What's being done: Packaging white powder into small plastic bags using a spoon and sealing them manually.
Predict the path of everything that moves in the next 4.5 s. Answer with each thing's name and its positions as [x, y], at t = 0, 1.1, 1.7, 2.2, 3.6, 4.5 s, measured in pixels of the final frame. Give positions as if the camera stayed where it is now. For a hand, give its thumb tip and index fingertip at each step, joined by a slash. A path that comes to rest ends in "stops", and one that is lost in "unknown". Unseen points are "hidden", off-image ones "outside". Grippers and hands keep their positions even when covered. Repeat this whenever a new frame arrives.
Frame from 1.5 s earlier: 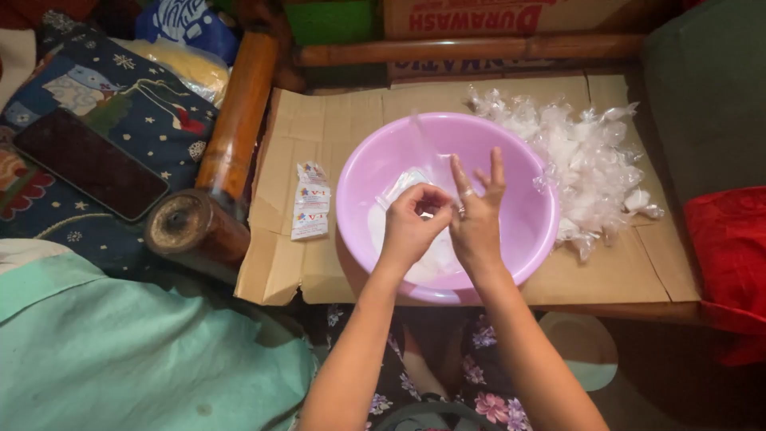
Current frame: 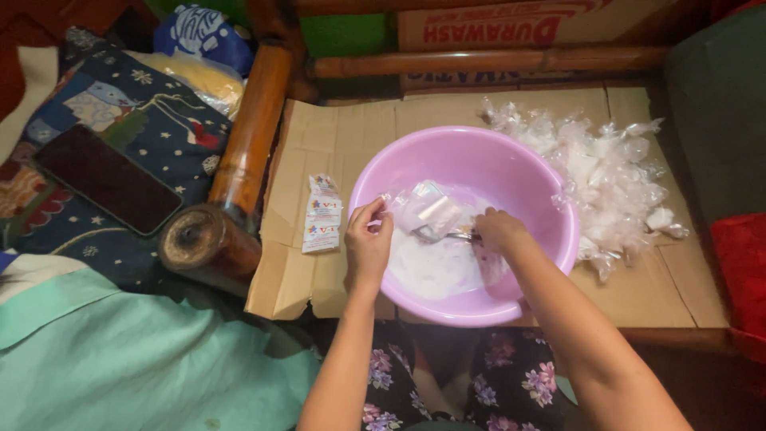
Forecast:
metal spoon: [464, 236] [455, 240] [546, 230] [539, 228] [545, 211] [489, 248]
small clear plastic bag: [393, 208] [384, 206] [460, 231] [477, 235] [444, 221] [419, 204]
left hand: [387, 218]/[381, 200] [382, 206]/[364, 200] [460, 218]/[463, 208] [470, 220]/[476, 210] [437, 200]/[440, 190] [403, 185]/[404, 173]
right hand: [487, 240]/[482, 229] [478, 215]/[470, 222] [605, 219]/[586, 219] [589, 216]/[573, 217] [587, 202]/[579, 201] [519, 229]/[513, 233]

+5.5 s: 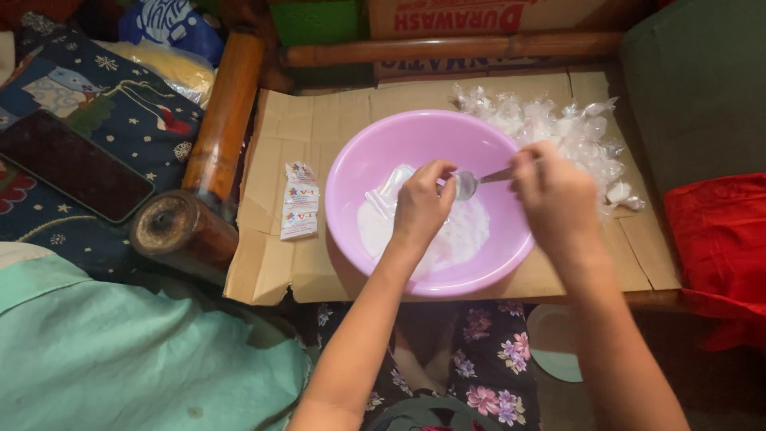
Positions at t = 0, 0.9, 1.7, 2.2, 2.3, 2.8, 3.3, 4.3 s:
metal spoon: [494, 177] [453, 214] stops
small clear plastic bag: [458, 194] [420, 205] [432, 208] [474, 223] [459, 220] [441, 209] [417, 206] [415, 217]
left hand: [452, 181]/[455, 170] [414, 185]/[415, 174] [424, 193]/[431, 184] [435, 210]/[434, 202] [431, 188]/[432, 180] [421, 200]/[426, 189] [412, 202]/[418, 192] [416, 200]/[416, 198]
right hand: [516, 158]/[514, 164] [459, 238]/[464, 202] [458, 220]/[458, 220] [433, 228]/[444, 196] [443, 201]/[439, 192] [429, 213]/[434, 189] [418, 219]/[417, 227] [421, 229]/[428, 219]

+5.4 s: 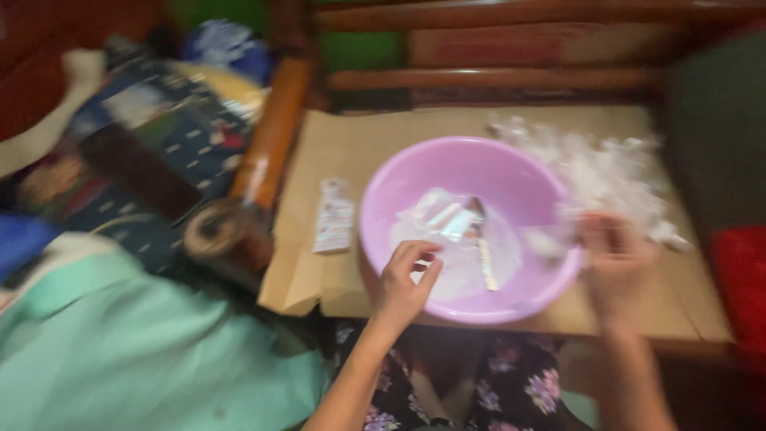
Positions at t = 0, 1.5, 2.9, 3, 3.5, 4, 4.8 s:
purple plastic basin: [472, 229] [489, 211] [453, 246] stops
small clear plastic bag: [548, 243] [619, 233] hidden hidden hidden hidden hidden
small clear plastic bag: hidden hidden [428, 222] [436, 200] [407, 199] [449, 226] [471, 222]
left hand: [437, 263]/[440, 250] [447, 220]/[439, 220] [436, 196]/[429, 198] [439, 196]/[425, 197] [394, 184]/[390, 193] [392, 205]/[388, 210] [407, 228]/[397, 194]
right hand: [592, 220]/[588, 224] [444, 281]/[463, 289] [427, 363]/[449, 338] [446, 334]/[448, 301] [471, 241]/[476, 234] [500, 227]/[500, 221] [502, 222]/[505, 216]

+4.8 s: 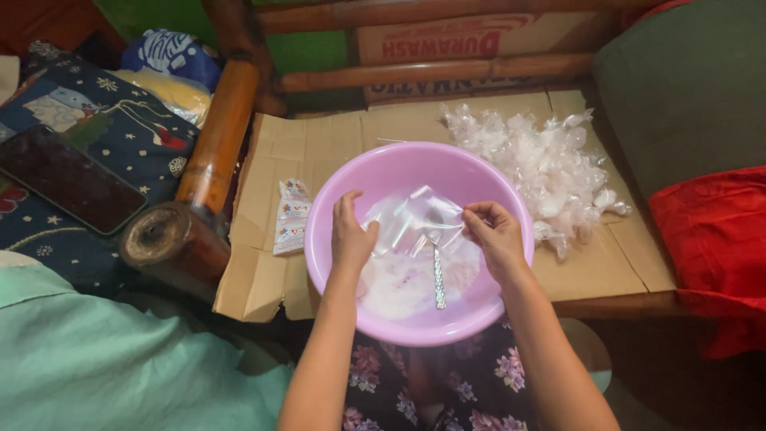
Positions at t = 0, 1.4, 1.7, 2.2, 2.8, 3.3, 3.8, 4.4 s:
small clear plastic bag: [436, 215] [441, 234] [441, 240] [415, 226] [448, 217] [435, 235] [425, 238] [420, 234]
left hand: [373, 227]/[360, 193] [434, 225]/[438, 217] [439, 222]/[436, 233] [400, 202]/[404, 199] [361, 234]/[342, 210] [427, 226]/[422, 223] [417, 218]/[423, 233] [412, 221]/[408, 205]
right hand: [466, 213]/[469, 207] [449, 218]/[452, 228] [444, 218]/[443, 221] [430, 255]/[433, 235] [465, 199]/[461, 210] [445, 218]/[444, 210] [430, 223]/[430, 216] [431, 223]/[430, 219]

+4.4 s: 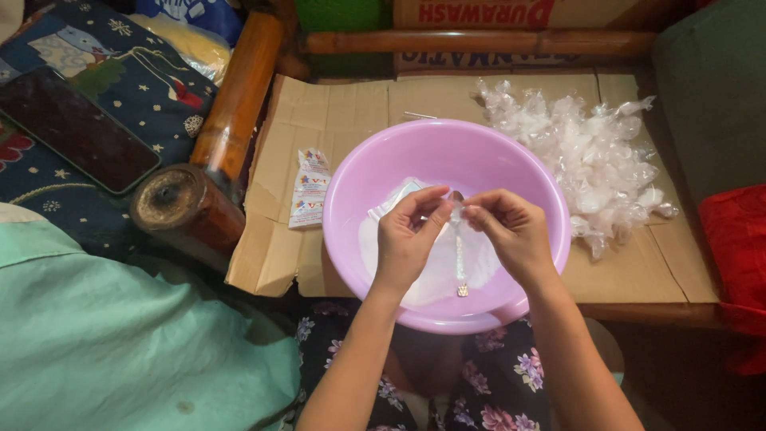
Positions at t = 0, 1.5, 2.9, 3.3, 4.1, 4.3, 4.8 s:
metal spoon: [460, 245] [460, 245] [490, 212] [430, 236] [477, 262] [497, 239] [488, 221]
small clear plastic bag: [455, 220] [371, 156] [338, 176] [361, 181] [405, 215] [430, 221] [456, 230]
left hand: [450, 205]/[445, 186] [348, 168]/[362, 139] [333, 192]/[324, 169] [352, 196]/[344, 172] [397, 216]/[389, 206] [424, 219]/[420, 209] [451, 221]/[450, 219]
right hand: [467, 209]/[466, 204] [432, 218]/[422, 180] [521, 213]/[522, 219] [466, 243]/[460, 241] [508, 257]/[500, 257] [544, 234]/[536, 231] [504, 213]/[526, 225]

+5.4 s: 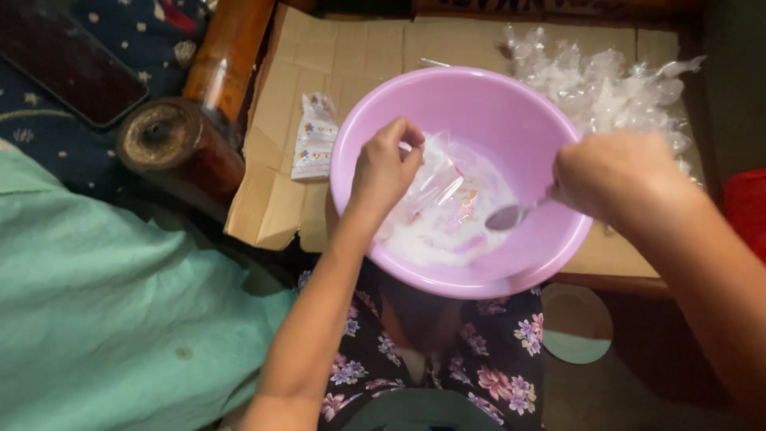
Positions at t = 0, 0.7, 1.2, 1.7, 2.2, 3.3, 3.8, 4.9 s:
metal spoon: [527, 208] [485, 210] [503, 173] [514, 167] [475, 200] stops
small clear plastic bag: [433, 168] [421, 174] [460, 190] [454, 180] [472, 166] [446, 165] [450, 161] [433, 99]
left hand: [418, 153]/[418, 149] [404, 153]/[403, 150] [453, 172]/[457, 166] [442, 162]/[443, 160] [462, 146]/[462, 134] [436, 143]/[437, 135] [435, 143]/[438, 142] [425, 74]/[426, 74]
right hand: [546, 200]/[577, 201] [518, 210]/[518, 211] [538, 193]/[551, 182] [551, 158]/[566, 193] [480, 217]/[484, 158] [469, 200]/[461, 195] [476, 152]/[461, 155] [461, 210]/[473, 210]

